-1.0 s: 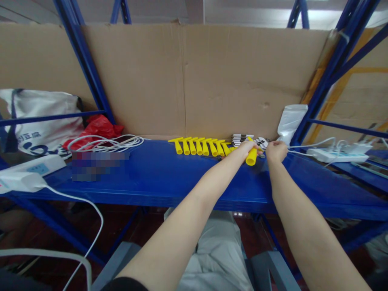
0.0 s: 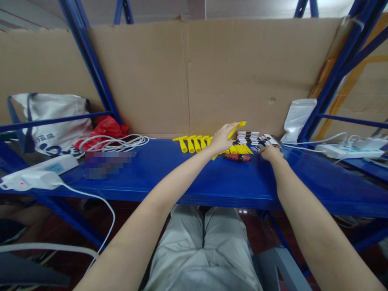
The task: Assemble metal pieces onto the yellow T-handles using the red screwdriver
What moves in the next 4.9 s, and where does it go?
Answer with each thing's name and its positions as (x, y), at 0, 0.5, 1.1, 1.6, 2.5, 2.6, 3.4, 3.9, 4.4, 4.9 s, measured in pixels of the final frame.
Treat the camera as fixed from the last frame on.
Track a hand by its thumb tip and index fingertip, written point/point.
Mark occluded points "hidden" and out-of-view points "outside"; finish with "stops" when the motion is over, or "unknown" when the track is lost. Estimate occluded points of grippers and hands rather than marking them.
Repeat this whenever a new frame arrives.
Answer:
yellow T-handle: (229, 137) (222, 152) (221, 152) (222, 152) (221, 152) (222, 153) (222, 153) (225, 153) (223, 152) (221, 151)
yellow clamp strip: hidden hidden hidden hidden hidden hidden hidden (236, 151) (238, 141) (244, 144)
left hand: (229, 140)/(242, 123) (221, 155)/(238, 147) (219, 155)/(234, 148) (217, 155)/(232, 149) (218, 156)/(233, 150) (218, 156)/(233, 150) (218, 156)/(234, 147) (219, 157)/(232, 149) (219, 156)/(233, 147) (217, 155)/(230, 144)
right hand: (259, 152)/(257, 151) (259, 154)/(255, 152) (246, 145)/(245, 149) (237, 147)/(237, 149) (265, 146)/(275, 149) (264, 146)/(274, 148) (252, 140)/(252, 135) (236, 153)/(222, 148) (238, 143)/(233, 144) (246, 143)/(245, 144)

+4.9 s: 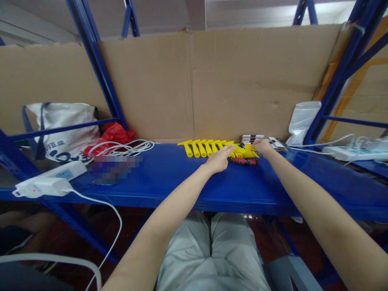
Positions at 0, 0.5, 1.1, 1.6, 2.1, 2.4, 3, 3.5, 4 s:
yellow T-handle: (227, 154) (226, 154) (227, 151) (237, 139) (214, 137) (213, 146) stops
left hand: (223, 158)/(236, 147) (223, 158)/(235, 145) (221, 155)/(230, 136) (226, 153)/(231, 139) (217, 145)/(218, 141) (223, 149)/(219, 147) (211, 142)/(213, 139) (217, 152)/(218, 145) (217, 151)/(219, 146)
right hand: (251, 146)/(250, 147) (247, 148)/(246, 147) (232, 147)/(228, 144) (251, 130)/(252, 130) (247, 134)/(248, 133) (244, 136)/(246, 135) (245, 141)/(241, 142) (241, 146)/(238, 148) (240, 147)/(237, 150)

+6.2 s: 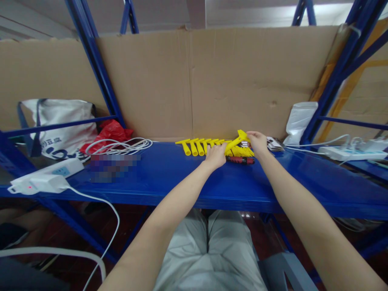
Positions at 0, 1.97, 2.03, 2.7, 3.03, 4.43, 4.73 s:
yellow T-handle: (233, 144) (214, 158) stops
left hand: (222, 154)/(227, 145) (226, 152)/(221, 151) stops
right hand: (246, 135)/(242, 132) (253, 151)/(253, 151) (253, 151)/(253, 151) (265, 147)/(277, 149) (262, 148)/(271, 149) unknown

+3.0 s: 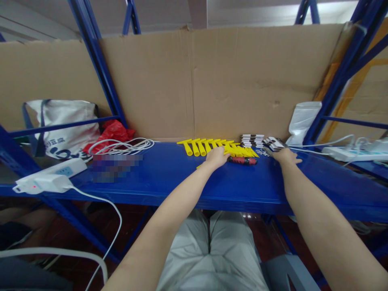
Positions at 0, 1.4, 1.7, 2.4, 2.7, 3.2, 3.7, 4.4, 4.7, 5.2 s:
flat metal blade: (269, 150) hidden hidden hidden (264, 136) (232, 140) (230, 147) (230, 144) stops

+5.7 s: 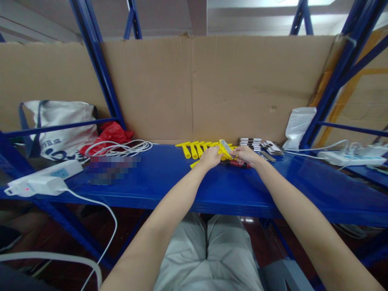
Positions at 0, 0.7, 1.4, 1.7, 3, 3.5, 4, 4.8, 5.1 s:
flat metal blade: (226, 147) (227, 145) (227, 148) (227, 148) (230, 151) stops
left hand: (221, 154)/(219, 151) (221, 153)/(219, 149) (220, 155)/(224, 148) (221, 155)/(225, 147) (223, 156)/(227, 149) stops
right hand: (229, 153)/(232, 155) (228, 151)/(232, 154) (227, 153)/(230, 156) (227, 153)/(230, 156) (247, 155)/(248, 156) (246, 157)/(246, 158) (243, 160)/(243, 157) (247, 158)/(245, 156) (250, 149)/(248, 149)

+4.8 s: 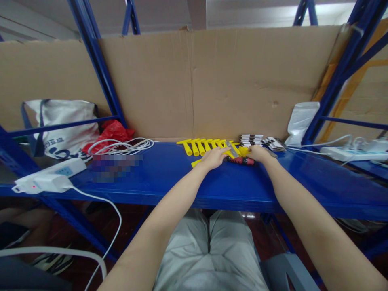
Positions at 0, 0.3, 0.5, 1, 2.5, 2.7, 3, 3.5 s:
yellow clamp strip: (247, 150) (247, 147) (250, 141) hidden (233, 151) (233, 151) (234, 151) (234, 154)
right hand: (248, 154)/(246, 153) (251, 146)/(249, 146) (252, 139)/(251, 140) unknown

